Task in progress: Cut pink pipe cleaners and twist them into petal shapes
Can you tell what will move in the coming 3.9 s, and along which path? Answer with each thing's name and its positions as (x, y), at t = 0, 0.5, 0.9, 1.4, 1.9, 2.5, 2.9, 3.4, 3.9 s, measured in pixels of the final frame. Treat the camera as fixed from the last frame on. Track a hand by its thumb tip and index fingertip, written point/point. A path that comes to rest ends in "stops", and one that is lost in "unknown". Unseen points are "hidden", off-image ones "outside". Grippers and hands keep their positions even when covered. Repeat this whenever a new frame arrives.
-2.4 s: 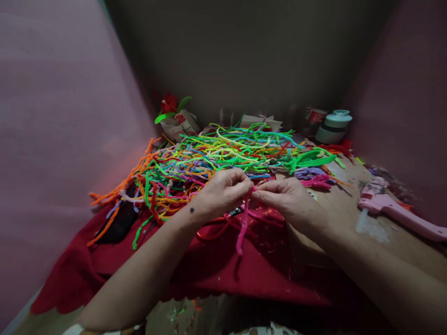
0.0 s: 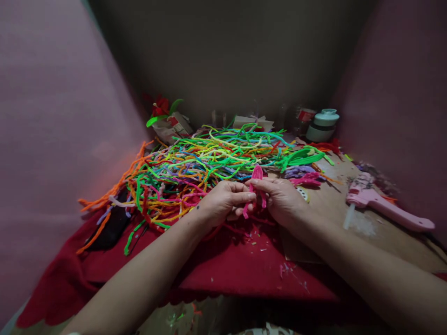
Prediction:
pink pipe cleaner petal: (256, 184) (262, 180) (267, 178) (271, 173) (267, 183) (265, 185) (264, 185) (256, 181) (257, 178)
left hand: (258, 196)/(251, 204) (263, 199)/(256, 203) (268, 201)/(263, 199) (259, 196)/(258, 190) (263, 206)/(278, 206) (265, 212)/(270, 185) (259, 200)/(268, 198) (250, 194)/(262, 190) (255, 202)/(263, 198)
right hand: (249, 182)/(252, 185) (256, 175)/(259, 182) (260, 172)/(267, 176) (269, 165)/(277, 169) (259, 175)/(264, 178) (259, 175)/(266, 178) (257, 178)/(263, 181) (251, 187)/(253, 193) (252, 190)/(250, 185)

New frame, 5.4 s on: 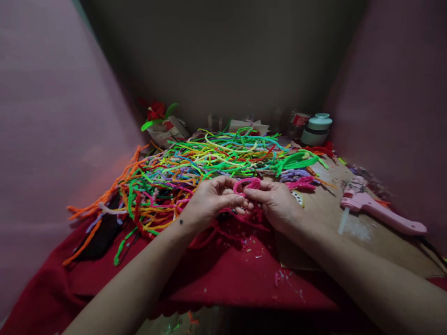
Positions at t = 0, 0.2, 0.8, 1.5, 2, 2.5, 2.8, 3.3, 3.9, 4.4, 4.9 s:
pink pipe cleaner petal: (248, 184) (249, 184) (251, 186) (251, 185) (251, 188) (252, 187) (251, 186) (249, 190) (241, 179) (245, 180) (247, 184)
left hand: (247, 198)/(242, 189) (245, 192)/(245, 196) (247, 202)/(247, 204) (246, 203)/(248, 193) (246, 203)/(256, 186) (246, 199)/(247, 189) (245, 193)/(244, 200) (250, 199)/(248, 203) (238, 187)/(234, 190) (241, 193)/(239, 194) (243, 198)/(246, 196)
right hand: (243, 190)/(241, 190) (242, 191)/(240, 192) (244, 196)/(243, 195) (244, 192)/(242, 191) (246, 197)/(244, 193) (250, 190)/(251, 189) (249, 185)/(250, 187) (248, 185)/(248, 192) (240, 199)/(242, 199) (244, 191)/(248, 192) (243, 194)/(244, 196)

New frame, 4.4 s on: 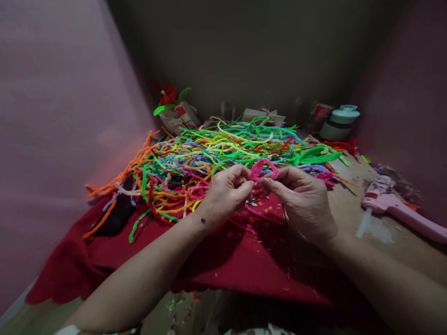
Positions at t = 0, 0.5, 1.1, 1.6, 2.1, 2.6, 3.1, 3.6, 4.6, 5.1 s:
pink pipe cleaner petal: (263, 169) (265, 173) (266, 181) (265, 189) (258, 183) (254, 180) (255, 188) (255, 182) (251, 192) (252, 192)
left hand: (258, 182)/(255, 183) (259, 187)/(261, 186) (261, 189)/(264, 192) (250, 196)/(252, 198) (258, 183)/(257, 183) (262, 183)/(257, 184) (259, 183)/(254, 190) (260, 184)/(260, 182) (255, 184)/(252, 188) (258, 185)/(252, 191)
right hand: (263, 180)/(266, 181) (260, 183)/(261, 185) (267, 172)/(268, 182) (265, 174)/(267, 178) (254, 192)/(261, 185) (255, 190)/(256, 198) (259, 194)/(263, 207) (251, 195)/(256, 202) (248, 200)/(254, 209) (250, 199)/(252, 205)

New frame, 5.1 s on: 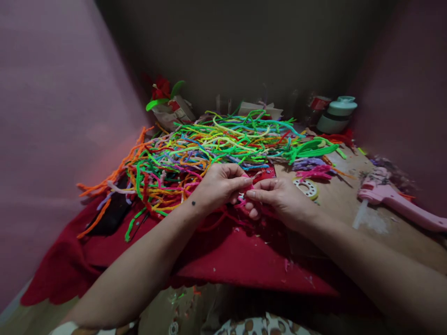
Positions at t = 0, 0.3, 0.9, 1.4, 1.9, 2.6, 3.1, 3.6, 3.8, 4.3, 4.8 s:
pink pipe cleaner petal: (249, 187) (249, 179) (259, 172) (257, 171) (261, 174) (261, 174) (258, 179) (261, 171) (261, 171) (266, 173) (267, 174)
left hand: (255, 180)/(248, 186) (255, 179)/(248, 182) (253, 181)/(252, 185) (260, 176)/(254, 183) (254, 183)/(257, 184) (261, 181)/(257, 184) (263, 184)/(258, 190) (262, 184)/(259, 187) (262, 184)/(257, 188) (261, 184)/(257, 196) (256, 190)/(256, 192)
right hand: (247, 194)/(249, 200) (250, 190)/(252, 191) (257, 178)/(262, 183) (257, 177)/(254, 177) (258, 183)/(262, 188) (257, 182)/(258, 185) (263, 172)/(263, 180) (259, 172)/(260, 179) (258, 174)/(261, 177) (259, 171)/(262, 181) (261, 172)/(265, 181)

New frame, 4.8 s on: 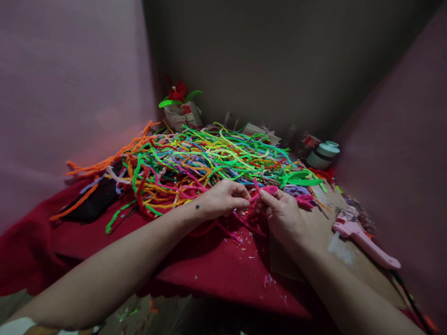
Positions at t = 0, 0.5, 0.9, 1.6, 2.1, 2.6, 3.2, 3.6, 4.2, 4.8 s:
left hand: (251, 205)/(250, 207) (256, 200)/(252, 205) (255, 194)/(253, 199) (263, 201)/(255, 203) (257, 202)/(252, 206) (256, 200)/(251, 205) (258, 200)/(256, 202) (258, 200)/(256, 197) (258, 193)/(254, 205) (258, 210)/(254, 209)
right hand: (258, 189)/(260, 199) (261, 190)/(262, 196) (258, 196)/(257, 204) (261, 193)/(259, 198) (263, 194)/(258, 198) (262, 195)/(255, 195) (259, 194)/(257, 199) (256, 198)/(256, 205) (259, 199)/(259, 204) (261, 202)/(270, 212)

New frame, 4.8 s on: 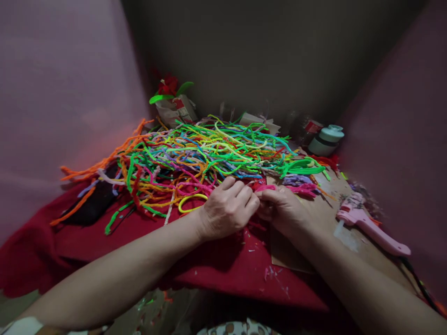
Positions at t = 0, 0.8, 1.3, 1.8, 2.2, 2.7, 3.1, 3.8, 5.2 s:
pink pipe cleaner petal: (263, 188) (267, 190) (266, 188) (267, 187) (265, 184) (265, 184) (263, 185) (253, 168) (300, 184)
left hand: (255, 203)/(251, 202) (256, 195)/(258, 211) (247, 200)/(246, 203) (257, 199)/(248, 211) (257, 200)/(254, 209) (263, 199)/(255, 210) (260, 196)/(252, 207) (247, 178)/(242, 183) (306, 182)/(299, 182)
right hand: (257, 194)/(268, 205) (256, 194)/(255, 202) (256, 193)/(266, 205) (257, 192)/(264, 203) (262, 183)/(259, 190) (262, 182)/(259, 191) (266, 180)/(262, 189) (261, 185)/(258, 191) (224, 233)/(231, 237)

